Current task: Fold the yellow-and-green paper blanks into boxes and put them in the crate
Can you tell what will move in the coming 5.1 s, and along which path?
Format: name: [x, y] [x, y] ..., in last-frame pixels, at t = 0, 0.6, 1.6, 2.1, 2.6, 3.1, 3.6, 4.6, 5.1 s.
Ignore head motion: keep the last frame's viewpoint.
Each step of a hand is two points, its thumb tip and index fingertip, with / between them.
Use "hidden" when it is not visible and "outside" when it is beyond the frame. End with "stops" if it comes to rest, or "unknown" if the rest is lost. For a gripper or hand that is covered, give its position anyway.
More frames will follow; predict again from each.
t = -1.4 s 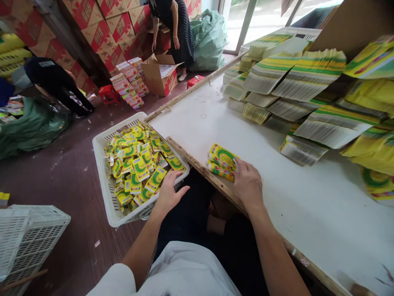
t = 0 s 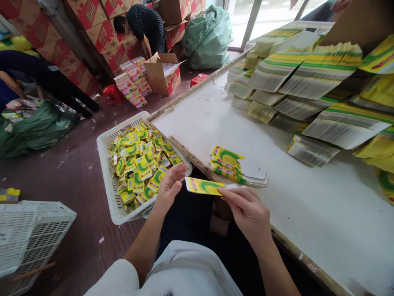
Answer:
yellow-and-green paper box blank: [207, 187] [209, 199] [205, 197] [206, 200] [153, 164] hidden hidden hidden hidden
yellow-and-green paper box blank: [230, 158] [230, 158] [230, 158] [230, 158] [230, 158] [228, 157] [182, 183] [202, 185] [209, 196]
left hand: [185, 186]/[186, 167] [217, 218]/[207, 185] [205, 208]/[204, 188] [207, 211]/[207, 190] [165, 172]/[147, 157] [198, 193]/[197, 180] [185, 179]/[192, 178] [191, 186]/[186, 173] [219, 215]/[209, 187]
right hand: [222, 196]/[213, 191] [214, 195]/[208, 178] [212, 205]/[202, 193] [211, 208]/[203, 201] [237, 169]/[238, 160] [236, 169]/[240, 161] [192, 200]/[196, 185] [221, 192]/[213, 187] [220, 197]/[231, 174]

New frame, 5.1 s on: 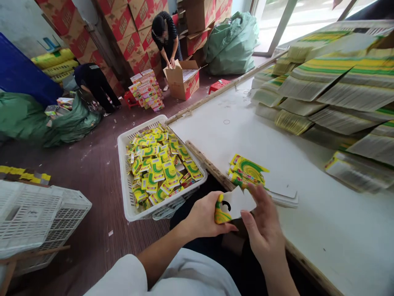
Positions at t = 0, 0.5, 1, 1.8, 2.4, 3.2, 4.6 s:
yellow-and-green paper box blank: [229, 206] [231, 211] [231, 214] [226, 208] [165, 174] hidden hidden
yellow-and-green paper box blank: [252, 169] [252, 169] [252, 169] [252, 169] [252, 169] [259, 172] [209, 190]
left hand: [238, 229]/[227, 197] [238, 231]/[231, 193] [232, 232]/[231, 202] [226, 222]/[224, 199] [180, 178]/[166, 164] [227, 214]/[228, 199] [197, 179]/[214, 179]
right hand: [241, 210]/[256, 187] [237, 204]/[238, 190] [228, 212]/[232, 188] [232, 217]/[224, 209] [263, 187]/[265, 179] [264, 188]/[266, 176] [216, 213]/[221, 195]

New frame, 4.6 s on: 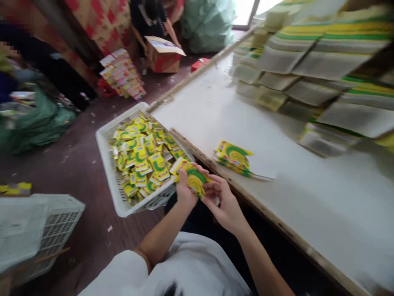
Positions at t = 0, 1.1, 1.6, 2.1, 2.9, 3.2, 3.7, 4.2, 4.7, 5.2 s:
yellow-and-green paper box blank: [192, 178] [204, 192] [215, 198] [205, 195] [207, 189] [210, 190] [187, 169] hidden hidden hidden
yellow-and-green paper box blank: [237, 155] [237, 155] [237, 155] [237, 155] [237, 155] [237, 155] [237, 155] [237, 151] [186, 176] [198, 180]
left hand: [181, 167]/[198, 165] [219, 213]/[211, 181] [224, 213]/[215, 179] [212, 204]/[211, 182] [209, 204]/[204, 181] [209, 205]/[206, 183] [187, 178]/[180, 163] [188, 177]/[184, 166] [185, 169]/[194, 167] [202, 180]/[196, 174]
right hand: [202, 197]/[205, 179] [215, 197]/[204, 188] [213, 188]/[208, 174] [207, 199]/[198, 183] [213, 195]/[206, 187] [211, 195]/[211, 187] [216, 183]/[222, 163] [243, 165]/[245, 158] [193, 202]/[198, 182] [201, 193]/[202, 183]

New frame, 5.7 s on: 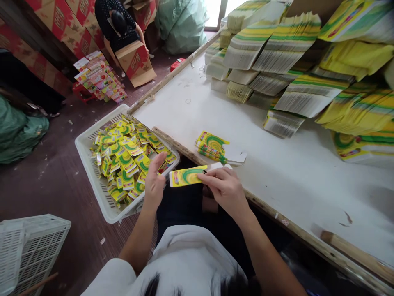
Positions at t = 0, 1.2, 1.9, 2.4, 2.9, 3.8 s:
left hand: [166, 174]/[165, 153] [199, 191]/[191, 170] [196, 190]/[197, 172] [194, 188]/[195, 168] [197, 191]/[196, 172] [184, 177]/[181, 164]
right hand: [204, 178]/[194, 177] [198, 186]/[188, 172] [199, 187]/[194, 177] [199, 187]/[192, 181] [198, 185]/[198, 162] [219, 154]/[221, 144]

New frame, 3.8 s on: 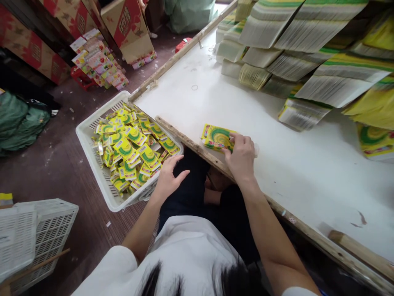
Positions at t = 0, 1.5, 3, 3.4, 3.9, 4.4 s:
yellow-and-green paper box blank: [220, 136] [178, 171] [186, 169] [183, 175] [207, 181] [223, 204]
left hand: [187, 170]/[184, 156] [179, 170]/[191, 165] [181, 171]/[186, 168] [182, 174]/[182, 167] [187, 176]/[182, 160] [223, 210]/[214, 185]
right hand: [226, 147]/[229, 135] [184, 184]/[194, 171] [191, 180]/[192, 172] [184, 186]/[185, 181] [217, 182]/[212, 177] [230, 201]/[255, 176]

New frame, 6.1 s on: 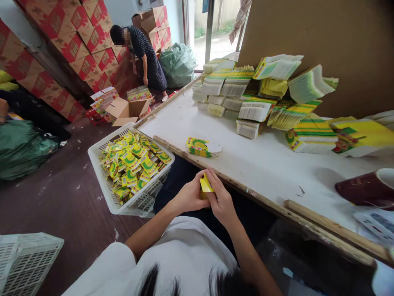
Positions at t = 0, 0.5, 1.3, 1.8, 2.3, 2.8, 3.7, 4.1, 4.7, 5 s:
yellow-and-green paper box blank: [206, 186] [197, 186] [195, 187] [197, 186] [198, 187] [198, 183] [201, 180] [201, 182] stops
left hand: [211, 202]/[212, 175] [200, 201]/[197, 172] [198, 203]/[197, 175] [199, 202]/[197, 179] [201, 200]/[198, 180] [202, 197]/[197, 177] [200, 190]/[202, 174] [197, 191]/[202, 170] [198, 192]/[200, 171] [198, 194]/[199, 179]
right hand: [207, 188]/[205, 170] [198, 193]/[191, 177] [193, 194]/[190, 178] [194, 193]/[191, 178] [198, 191]/[194, 176] [200, 189]/[197, 172] [204, 186]/[200, 173] [202, 189]/[199, 178] [209, 177]/[207, 176] [203, 178]/[200, 175]

